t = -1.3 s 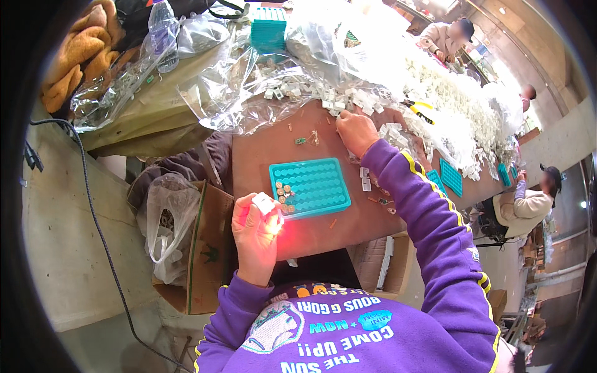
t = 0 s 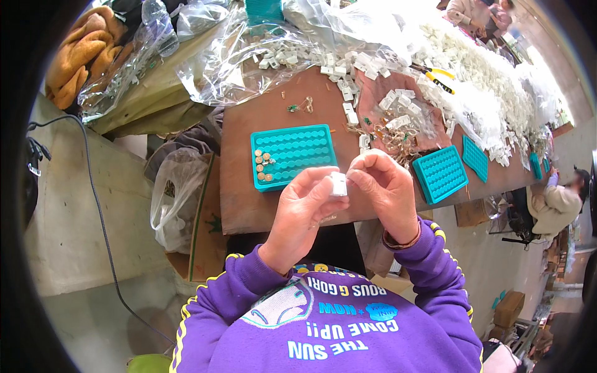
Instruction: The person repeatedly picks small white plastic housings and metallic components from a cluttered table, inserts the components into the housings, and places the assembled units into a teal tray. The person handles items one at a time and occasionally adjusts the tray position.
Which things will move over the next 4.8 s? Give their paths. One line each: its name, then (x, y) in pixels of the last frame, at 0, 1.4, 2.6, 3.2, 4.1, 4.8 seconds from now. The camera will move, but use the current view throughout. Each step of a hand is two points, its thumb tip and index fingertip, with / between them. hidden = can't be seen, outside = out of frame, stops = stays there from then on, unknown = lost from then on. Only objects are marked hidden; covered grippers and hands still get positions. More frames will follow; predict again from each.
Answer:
small white plastic housing: (338, 184) (334, 196) hidden hidden hidden hidden
small green circuit board with thin wires: (300, 106) (300, 106) (303, 105) (356, 141) (358, 154) (353, 159)
left hand: (323, 177)/(334, 170) (321, 188)/(334, 184) (292, 111)/(295, 99) (332, 149)/(345, 136) (334, 158)/(345, 142) (336, 166)/(345, 157)
right hand: (352, 175)/(354, 172) (342, 194)/(347, 190) (381, 200)/(384, 196) (370, 140)/(358, 133) (367, 162)/(372, 146) (357, 166)/(364, 154)

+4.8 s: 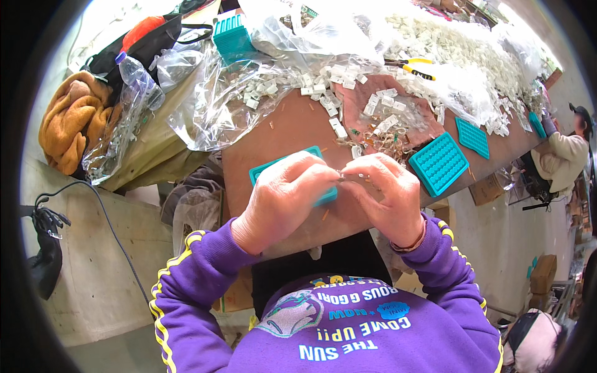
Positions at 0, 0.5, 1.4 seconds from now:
small green circuit board with thin wires: (342, 176) (345, 179) (354, 182)
left hand: (329, 186)/(333, 178) (337, 191)/(337, 174) (353, 189)/(349, 187)
right hand: (348, 182)/(351, 170) (354, 191)/(354, 182) (361, 196)/(361, 186)

